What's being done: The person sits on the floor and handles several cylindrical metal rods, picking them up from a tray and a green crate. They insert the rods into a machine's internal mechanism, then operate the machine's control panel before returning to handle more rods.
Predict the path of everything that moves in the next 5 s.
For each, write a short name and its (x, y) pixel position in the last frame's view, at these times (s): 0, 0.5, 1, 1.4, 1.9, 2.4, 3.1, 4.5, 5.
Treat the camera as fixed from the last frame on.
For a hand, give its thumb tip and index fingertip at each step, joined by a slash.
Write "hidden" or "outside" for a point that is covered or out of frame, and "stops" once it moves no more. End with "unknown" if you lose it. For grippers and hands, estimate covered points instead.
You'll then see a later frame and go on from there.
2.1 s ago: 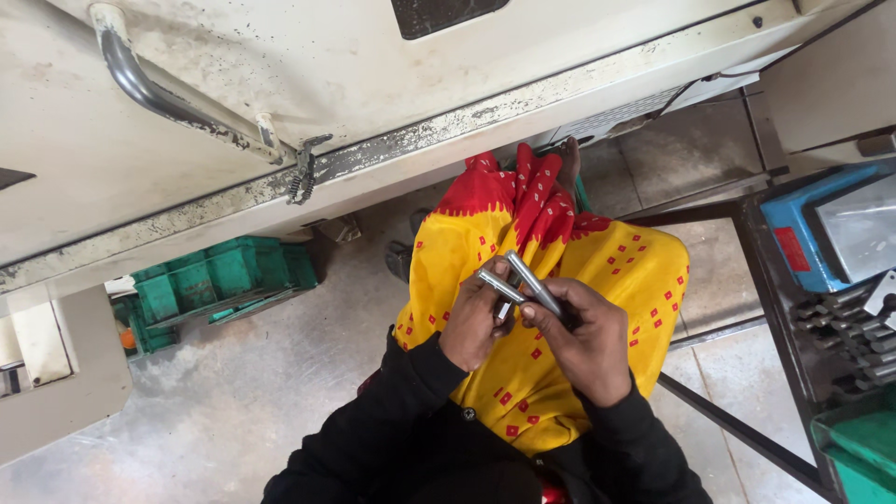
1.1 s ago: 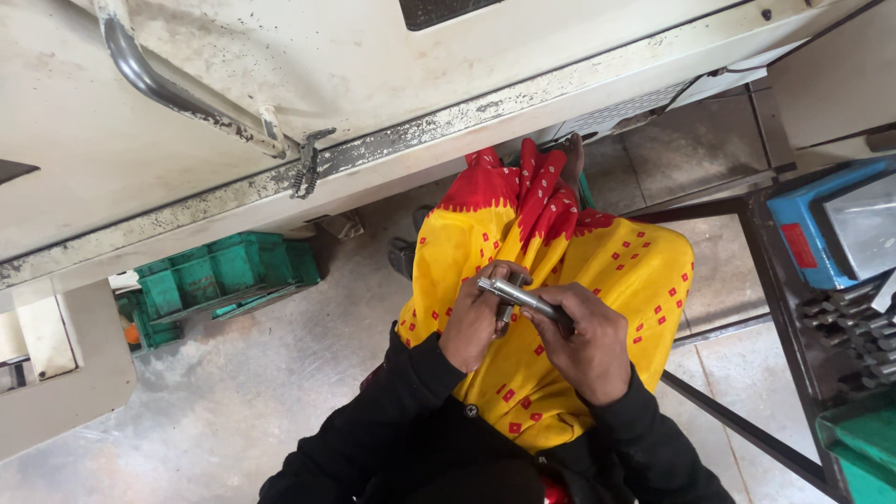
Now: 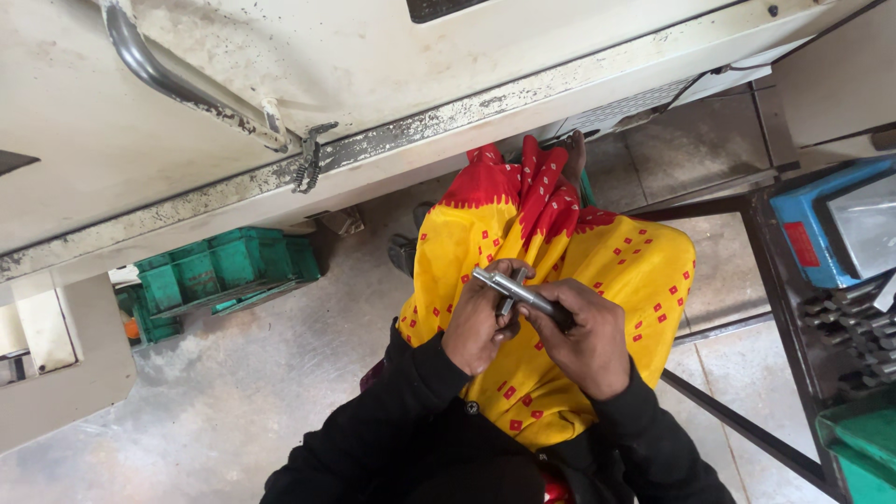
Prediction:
pair of steel rods: (524, 295) (546, 300) (707, 394) (822, 474) outside outside hidden hidden hidden
small dark metal gauge: (508, 301) (543, 298) (566, 302) (580, 306) (574, 306) (566, 312) (573, 315) (572, 320) (573, 325)
left hand: (500, 264)/(529, 278) (529, 273)/(544, 288) (574, 270)/(581, 287) (591, 271)/(596, 289) (584, 273)/(591, 289) (579, 278)/(586, 293) (586, 281)/(592, 299) (587, 289)/(591, 308) (590, 293)/(593, 312)
right hand: (528, 312)/(534, 292) (514, 330)/(542, 287) (667, 386)/(665, 386) (851, 471)/(845, 456) outside outside outside outside outside

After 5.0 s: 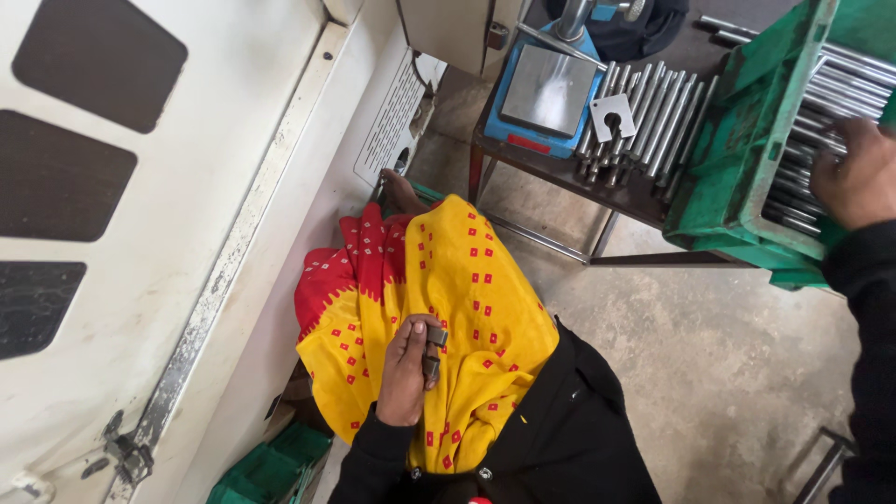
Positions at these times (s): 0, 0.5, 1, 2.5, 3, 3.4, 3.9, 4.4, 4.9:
small dark metal gauge: (433, 353) (430, 356) (439, 355) (422, 355) (417, 357) (447, 349) (441, 324) (481, 338) (629, 8)
machined steel rod: hidden hidden hidden hidden (715, 10) (550, 263) (425, 356) (460, 361) (440, 360)
machined steel rod: hidden hidden hidden hidden hidden hidden (413, 356) (446, 354) (424, 354)
left hand: (419, 322)/(438, 328) (414, 328)/(434, 334) (424, 324)/(444, 331) (403, 329)/(424, 332) (399, 333)/(419, 333) (439, 334)/(449, 325) (415, 329)/(442, 331) (448, 331)/(467, 340) (416, 329)/(438, 338)
right hand: (815, 167)/(824, 142) (796, 143)/(810, 109) (794, 147)/(806, 125) (651, 82)/(672, 91) (706, 17)/outside (532, 251)/(527, 249) (443, 415)/(416, 384) (499, 313)/(492, 308) (657, 3)/outside

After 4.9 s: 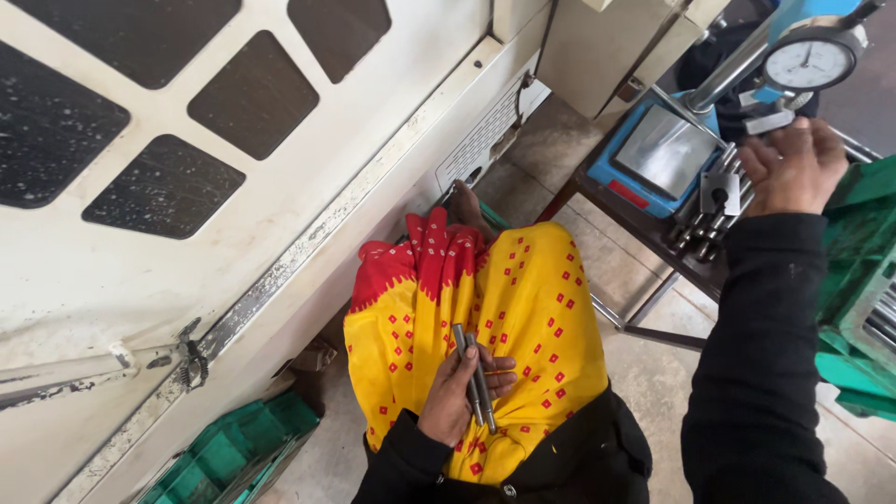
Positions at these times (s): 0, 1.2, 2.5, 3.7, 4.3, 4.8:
machined steel rod: (482, 385) (360, 425) outside outside outside outside
machined steel rod: (468, 374) (479, 329) outside outside outside outside
left hand: (468, 348)/(484, 363) (349, 412)/(370, 407) outside outside outside outside
right hand: (799, 128)/(808, 126) (482, 330)/(469, 327) outside outside outside outside

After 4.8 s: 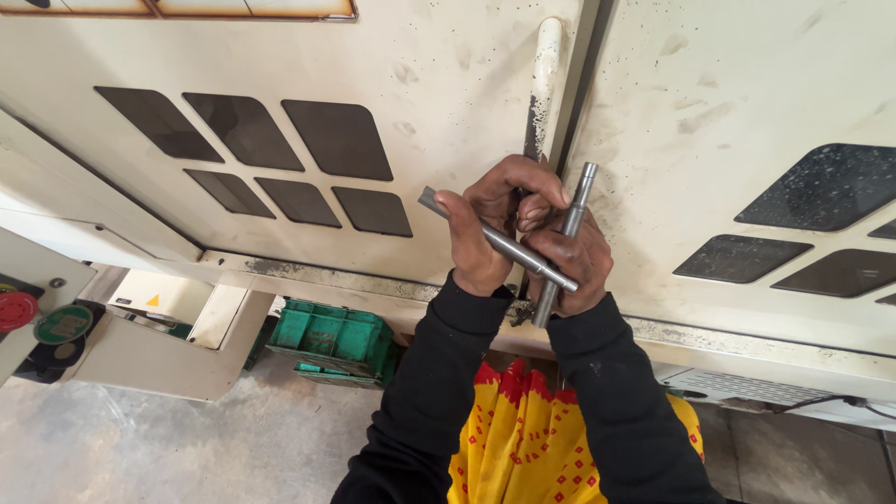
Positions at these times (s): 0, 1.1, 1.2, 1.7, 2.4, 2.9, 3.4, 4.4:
left hand: (426, 202)/(550, 201) (516, 220)/(566, 219) (520, 222)/(566, 218) (522, 225)/(567, 224) (526, 229)/(568, 226) (524, 229)/(568, 229) (517, 230)/(566, 225) (512, 243)/(568, 234)
right hand: (517, 254)/(533, 241) (524, 234)/(524, 231) (533, 236)/(527, 231) (516, 242)/(522, 241) (513, 243)/(523, 244) (516, 245)/(522, 245) (525, 246)/(523, 244) (508, 261)/(519, 256)

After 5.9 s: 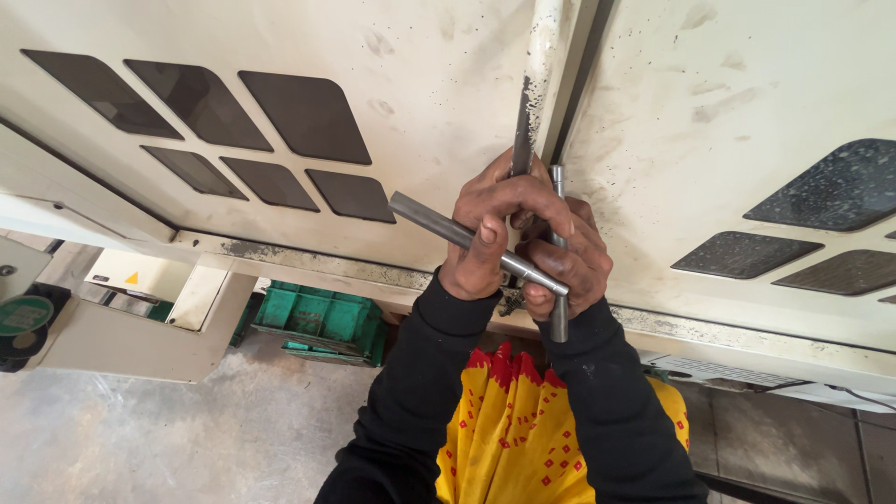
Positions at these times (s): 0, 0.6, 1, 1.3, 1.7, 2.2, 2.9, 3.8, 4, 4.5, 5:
machined steel rod: (479, 245) (474, 247) (476, 248) (477, 247) (478, 247) (478, 247) (480, 249) (479, 249) (479, 248) (470, 243) (457, 230)
left hand: (479, 227)/(558, 223) (478, 232)/(560, 226) (482, 233)/(559, 227) (482, 233)/(560, 227) (482, 231)/(559, 227) (487, 232)/(561, 228) (499, 233)/(565, 226) (498, 235)/(564, 225) (498, 234)/(565, 225) (492, 227)/(551, 235) (471, 210)/(530, 237)
right hand: (531, 289)/(526, 251) (512, 277)/(521, 251) (507, 269)/(518, 250) (508, 269)/(519, 250) (506, 268)/(520, 251) (504, 263)/(517, 251) (499, 255)/(514, 246) (499, 262)/(512, 246) (501, 256)/(513, 244) (496, 254)/(515, 248) (503, 242)/(514, 245)

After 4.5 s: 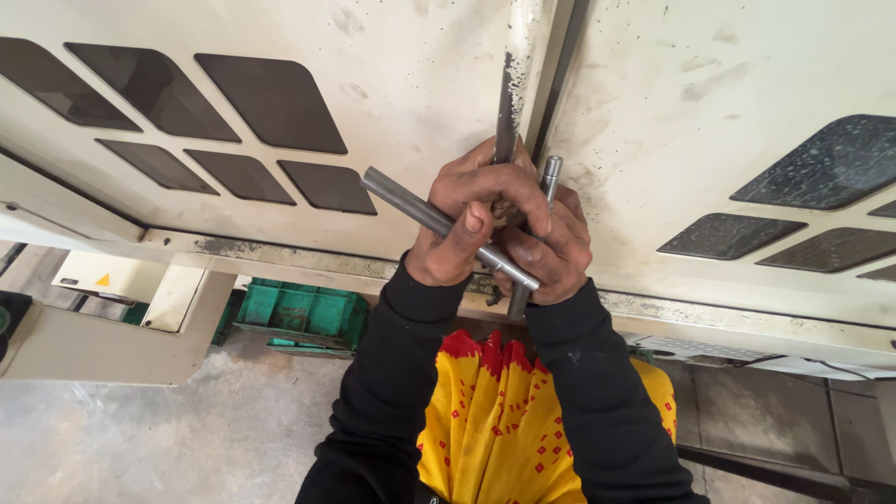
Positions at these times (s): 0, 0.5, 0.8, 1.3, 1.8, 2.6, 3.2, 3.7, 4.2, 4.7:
machined steel rod: (449, 230) (436, 217) (434, 223) (440, 227) (439, 229) (444, 232) (445, 234) (444, 235) (434, 230) (448, 218)
machined steel rod: (535, 238) (531, 237) (535, 237) (542, 236) (541, 237) (545, 242) (546, 244) (546, 243) (542, 239) (554, 232)
cream sliding machine door with handle: (276, 81) (274, 77) (263, 75) stops
left hand: (471, 212)/(535, 220) (449, 194)/(513, 223) (441, 196)/(512, 213) (449, 199)/(516, 208) (450, 200)/(517, 209) (456, 205)/(519, 209) (472, 205)/(517, 211) (477, 203)/(520, 211) (343, 228)/(511, 219) (332, 218)/(486, 206)
right hand: (479, 242)/(498, 235) (486, 229)/(498, 232) (484, 236)/(501, 232) (486, 244)/(506, 232) (487, 244)/(508, 233) (505, 282)/(518, 243) (504, 281)/(518, 243) (504, 273)/(517, 243) (494, 265)/(508, 235) (506, 258)/(518, 232)

